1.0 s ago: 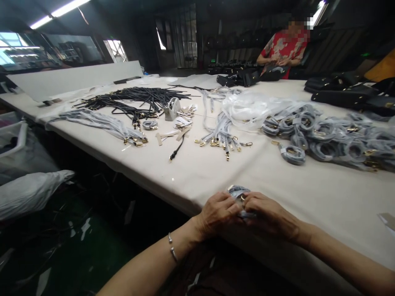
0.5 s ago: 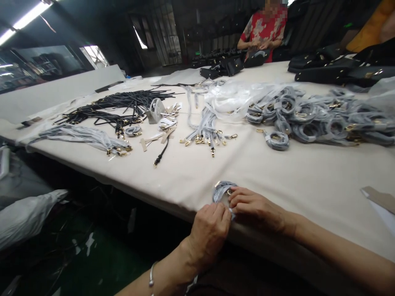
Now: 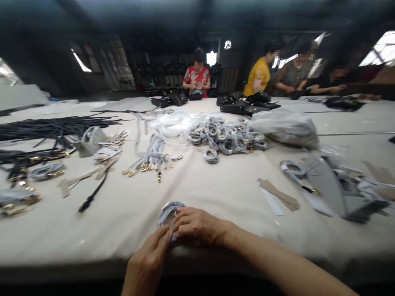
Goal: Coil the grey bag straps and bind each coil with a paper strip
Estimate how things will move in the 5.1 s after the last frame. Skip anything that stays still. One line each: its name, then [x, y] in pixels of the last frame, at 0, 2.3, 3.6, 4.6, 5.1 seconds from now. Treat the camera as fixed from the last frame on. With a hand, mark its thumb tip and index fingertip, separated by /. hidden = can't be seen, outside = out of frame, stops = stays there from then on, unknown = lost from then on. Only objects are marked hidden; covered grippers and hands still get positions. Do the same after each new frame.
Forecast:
grey bag strap with gold clasps: [170, 216] [172, 210] [151, 225] [140, 224] [67, 238]
brown and white paper strip: hidden [254, 187] [234, 209] stops
left hand: [161, 243]/[174, 230] [157, 211]/[157, 211] [133, 230]/[139, 234] [130, 295]/[135, 289] [31, 290]/[52, 289]
right hand: [179, 240]/[177, 242] [265, 190]/[267, 189] [170, 242]/[159, 214] [160, 203]/[156, 197] [91, 289]/[108, 263]

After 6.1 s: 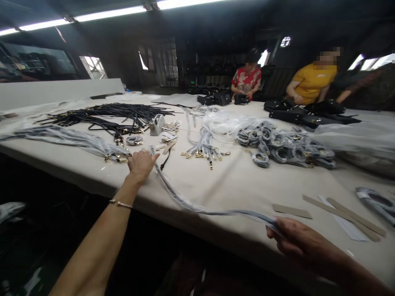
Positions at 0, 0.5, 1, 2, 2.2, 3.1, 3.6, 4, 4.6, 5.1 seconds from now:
grey bag strap with gold clasps: [197, 210] [185, 198] [230, 222] [197, 214] [187, 207] [182, 192] [189, 223] [193, 192] [199, 192] [217, 219]
left hand: [156, 146]/[157, 152] [236, 212]/[241, 211] [225, 236]/[231, 246] [189, 229]/[200, 224] [188, 232]/[200, 238] [185, 218]/[194, 214] [177, 232]/[178, 228] [182, 218]/[185, 206] [199, 206]/[207, 206] [201, 232]/[202, 229]
right hand: [273, 218]/[269, 240] [261, 228]/[251, 239] [231, 238]/[219, 226] [191, 211]/[184, 206] [180, 223]/[173, 216] [175, 188]/[174, 182] [191, 236]/[197, 240] [196, 175]/[182, 185] [203, 206]/[196, 212] [218, 231]/[229, 233]

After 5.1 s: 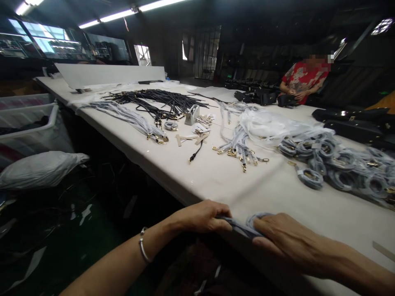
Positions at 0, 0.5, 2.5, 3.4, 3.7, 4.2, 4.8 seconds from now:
grey bag strap with gold clasps: [254, 225] [293, 241] [312, 252] [287, 223] [286, 222] [287, 221] [292, 222]
left hand: [235, 232]/[234, 229] [257, 221]/[252, 227] [316, 270]/[309, 254] [279, 230]/[278, 225] [271, 232]/[282, 225] [272, 218]/[279, 221] [289, 237]/[296, 237]
right hand: [253, 238]/[264, 245] [288, 213]/[290, 254] [307, 215]/[292, 226] [295, 242]/[292, 234] [291, 237]/[295, 238] [296, 240]/[299, 240] [298, 229]/[289, 233]

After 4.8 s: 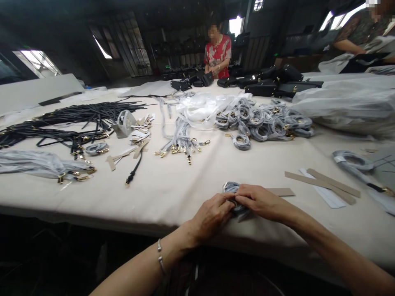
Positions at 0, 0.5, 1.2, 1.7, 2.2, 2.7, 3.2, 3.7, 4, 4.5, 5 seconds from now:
grey bag strap with gold clasps: [233, 197] [231, 196] [232, 193] [232, 192] [233, 192] [230, 188] [212, 193] [222, 198] [226, 199] [226, 198] [224, 196]
brown and white paper strip: [278, 192] [278, 192] [278, 192] [278, 192] [276, 192] [274, 193] [231, 201] [231, 204] [232, 206] [232, 222] [228, 213]
left hand: [233, 213]/[238, 209] [228, 208]/[233, 208] [226, 206]/[234, 197] [226, 199]/[231, 199] [228, 198]/[232, 201] [230, 197]/[229, 198] [205, 197]/[210, 197] [220, 206]/[224, 204] [226, 209]/[229, 210] [222, 209]/[226, 206] [224, 207]/[225, 208]
right hand: [237, 201]/[234, 207] [237, 203]/[231, 207] [240, 210]/[230, 200] [240, 187]/[235, 185] [252, 174]/[247, 175] [280, 194]/[281, 198] [241, 200]/[241, 209] [238, 205]/[231, 207] [231, 206]/[227, 203] [234, 218]/[236, 204] [235, 213]/[228, 217]

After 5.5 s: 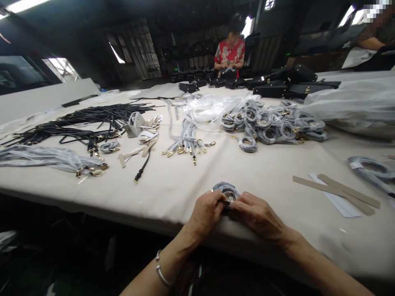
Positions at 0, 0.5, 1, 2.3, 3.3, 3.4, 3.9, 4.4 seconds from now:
grey bag strap with gold clasps: [225, 195] [224, 194] [226, 196] [285, 222] [343, 204] [343, 204] [329, 189] [293, 192]
brown and white paper strip: [226, 206] [229, 208] [229, 203] [302, 218] [363, 199] [360, 198] [355, 198] [307, 200]
left hand: [222, 202]/[228, 202] [230, 215]/[234, 209] [228, 209]/[228, 203] [298, 219]/[280, 208] [349, 201]/[318, 194] [350, 201]/[321, 195] [338, 199]/[317, 192] [303, 203]/[292, 199]
right hand: [235, 209]/[231, 215] [231, 206]/[230, 209] [232, 205]/[233, 206] [320, 233]/[293, 218] outside outside outside [307, 204]/[308, 211]

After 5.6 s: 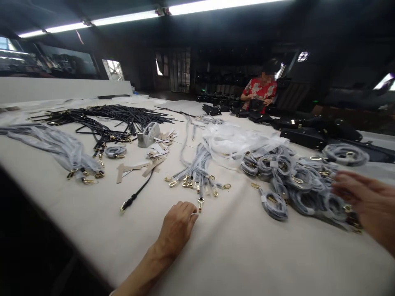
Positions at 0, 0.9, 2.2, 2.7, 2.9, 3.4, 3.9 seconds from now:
grey bag strap with gold clasps: hidden [205, 160] hidden hidden hidden hidden outside
right hand: [311, 175]/[304, 173] [209, 174]/[209, 176] unknown

